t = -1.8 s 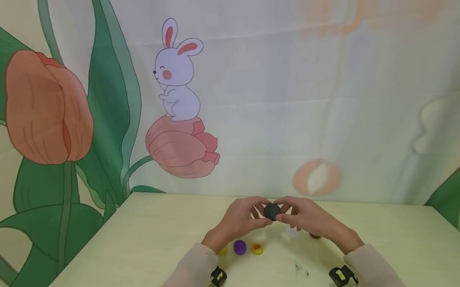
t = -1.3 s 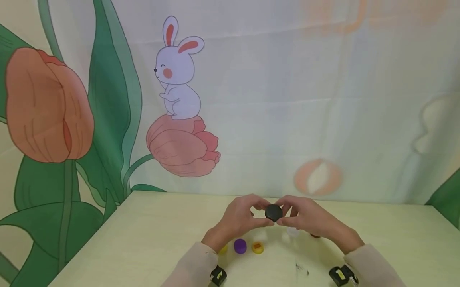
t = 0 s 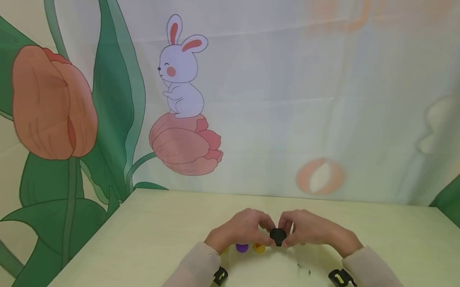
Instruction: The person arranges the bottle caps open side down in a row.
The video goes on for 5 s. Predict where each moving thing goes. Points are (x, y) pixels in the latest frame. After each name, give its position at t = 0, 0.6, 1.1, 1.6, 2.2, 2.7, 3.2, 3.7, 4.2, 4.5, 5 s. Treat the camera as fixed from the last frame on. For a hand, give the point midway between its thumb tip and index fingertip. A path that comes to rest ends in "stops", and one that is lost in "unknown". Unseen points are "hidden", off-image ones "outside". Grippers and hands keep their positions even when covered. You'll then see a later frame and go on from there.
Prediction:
black bottle cap: (278, 236) (278, 242) (277, 245) stops
white bottle cap: (295, 230) (295, 230) (295, 230) (295, 230) (295, 230) (296, 228) (296, 229) (295, 220) (295, 216) stops
left hand: (272, 232) (270, 238) (270, 238) (279, 221) (289, 219) (288, 221) (286, 221) (285, 214) (287, 210) stops
right hand: (278, 232) (278, 238) (278, 239) (285, 218) (293, 218) (294, 221) (293, 223) (291, 216) (292, 214) (293, 214) (296, 213)

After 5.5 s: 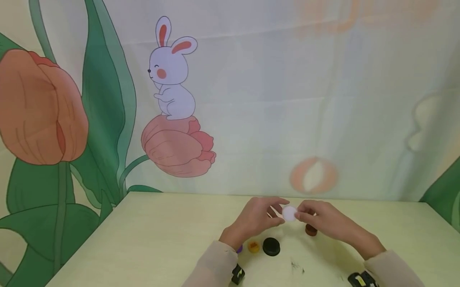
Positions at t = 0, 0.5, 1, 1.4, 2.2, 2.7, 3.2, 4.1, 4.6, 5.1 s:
white bottle cap: (290, 214) (289, 213) (289, 214) (292, 226) (292, 243) (292, 247) stops
reddish-brown bottle cap: (311, 230) (311, 230) (311, 230) (311, 230) (311, 230) (311, 230) (311, 230) (312, 229) (311, 228) (303, 216)
left hand: (282, 207) (283, 209) (284, 212) (286, 224) (283, 237) (283, 240) (292, 222) (302, 220) (300, 221) (296, 212)
right hand: (290, 212) (287, 209) (286, 212) (289, 224) (292, 239) (292, 242) (296, 219) (307, 224) (306, 224) (300, 214)

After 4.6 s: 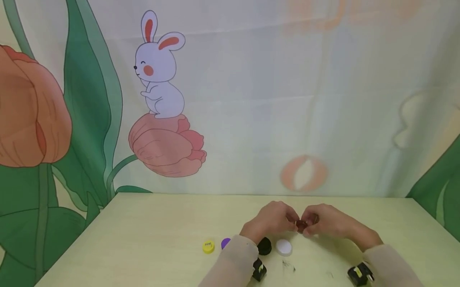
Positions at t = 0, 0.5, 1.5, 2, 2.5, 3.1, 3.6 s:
reddish-brown bottle cap: (302, 226) (294, 214) (292, 211) (291, 211) (293, 216) (300, 234) (302, 242)
left hand: (292, 219) (287, 210) (287, 208) (287, 210) (287, 215) (290, 230) (291, 237)
right hand: (297, 222) (291, 212) (290, 207) (288, 207) (288, 215) (297, 231) (300, 238)

